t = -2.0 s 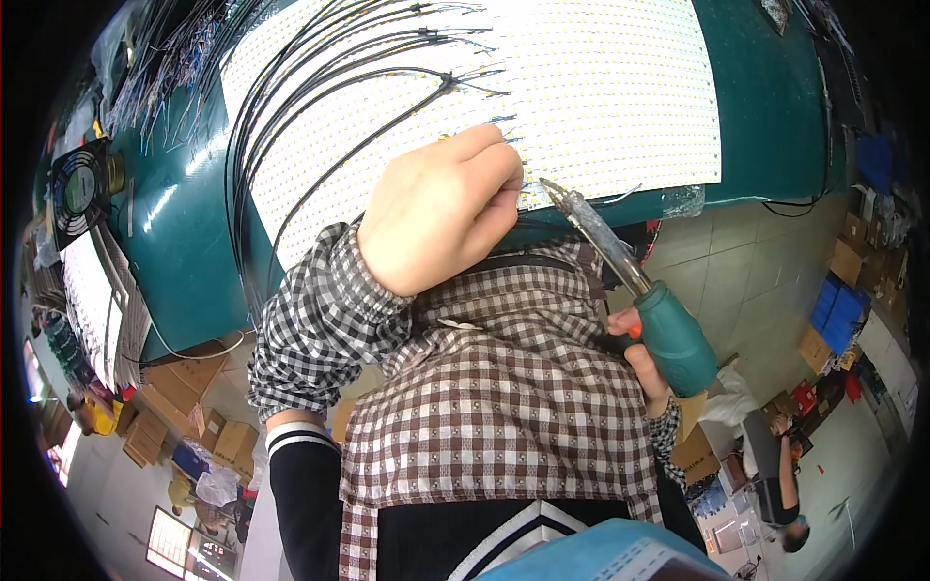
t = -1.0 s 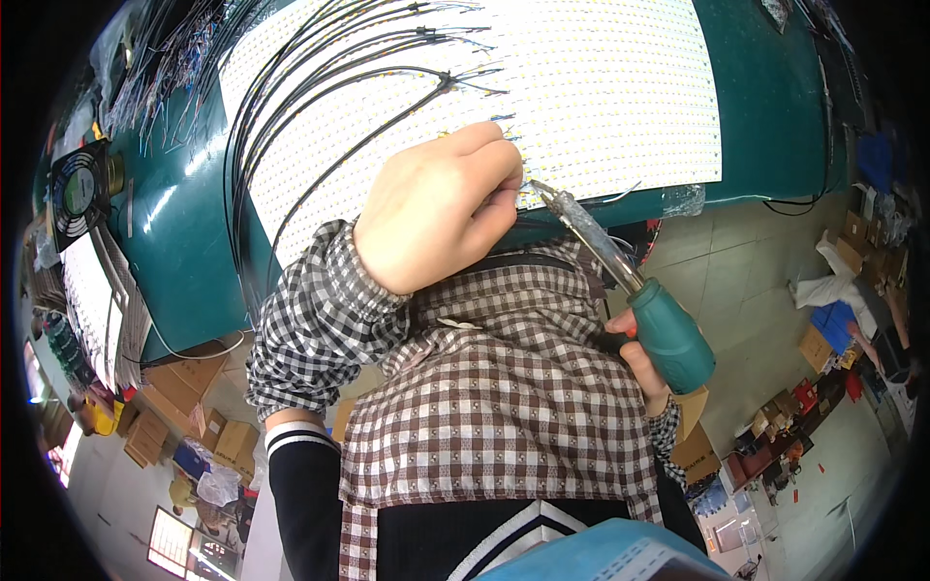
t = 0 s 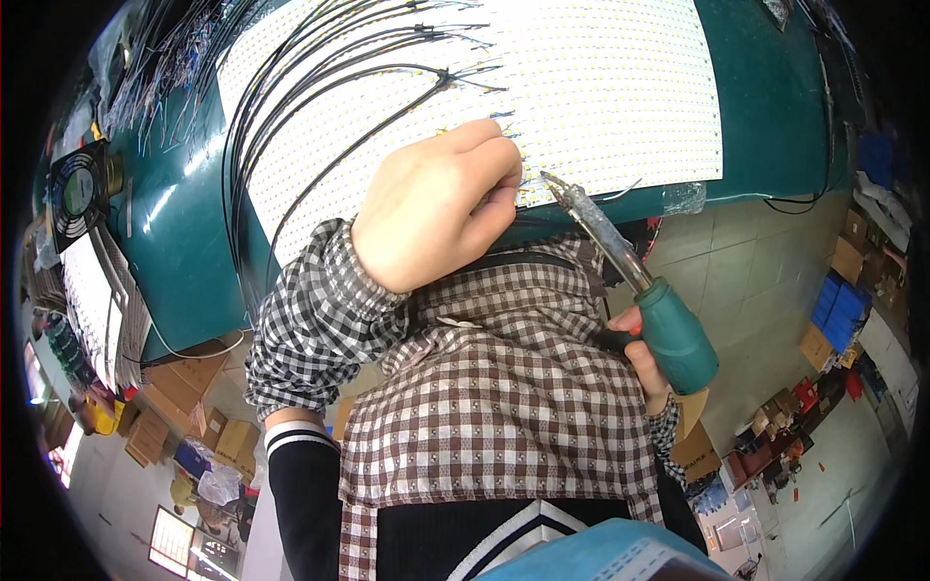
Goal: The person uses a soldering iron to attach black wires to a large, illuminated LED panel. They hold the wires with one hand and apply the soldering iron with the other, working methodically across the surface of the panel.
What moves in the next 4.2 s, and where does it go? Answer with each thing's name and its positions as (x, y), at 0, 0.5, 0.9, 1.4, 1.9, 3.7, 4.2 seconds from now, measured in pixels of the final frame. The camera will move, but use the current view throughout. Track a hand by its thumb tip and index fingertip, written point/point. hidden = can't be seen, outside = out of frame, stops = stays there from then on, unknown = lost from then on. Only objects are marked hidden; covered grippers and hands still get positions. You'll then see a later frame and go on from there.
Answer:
green-handled soldering iron: (661, 304) (679, 299) (722, 299) (722, 295) (701, 303) (648, 314) (652, 314)
right hand: (610, 345)/(623, 314) (637, 340)/(640, 308) (690, 335)/(674, 289) (690, 338)/(684, 276) (668, 348)/(662, 281) (597, 354)/(625, 303) (603, 353)/(618, 317)

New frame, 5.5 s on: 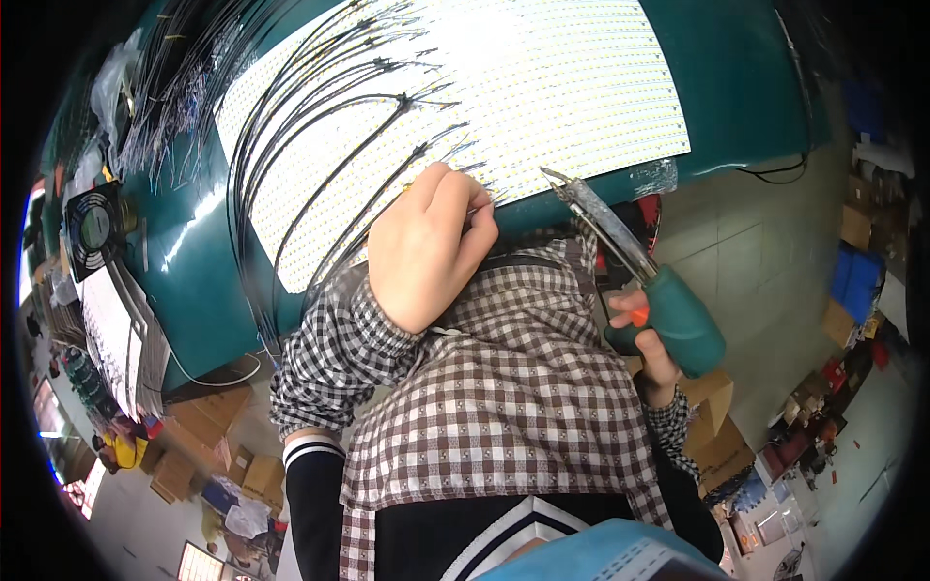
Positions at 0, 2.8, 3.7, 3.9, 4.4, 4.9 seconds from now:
green-handled soldering iron: (667, 292) (642, 303) (640, 304) (640, 304) (648, 304) (668, 296)
right hand: (645, 335)/(625, 290) (595, 351)/(609, 311) (591, 349)/(606, 315) (594, 351)/(607, 315) (603, 348)/(612, 315) (631, 341)/(626, 304)

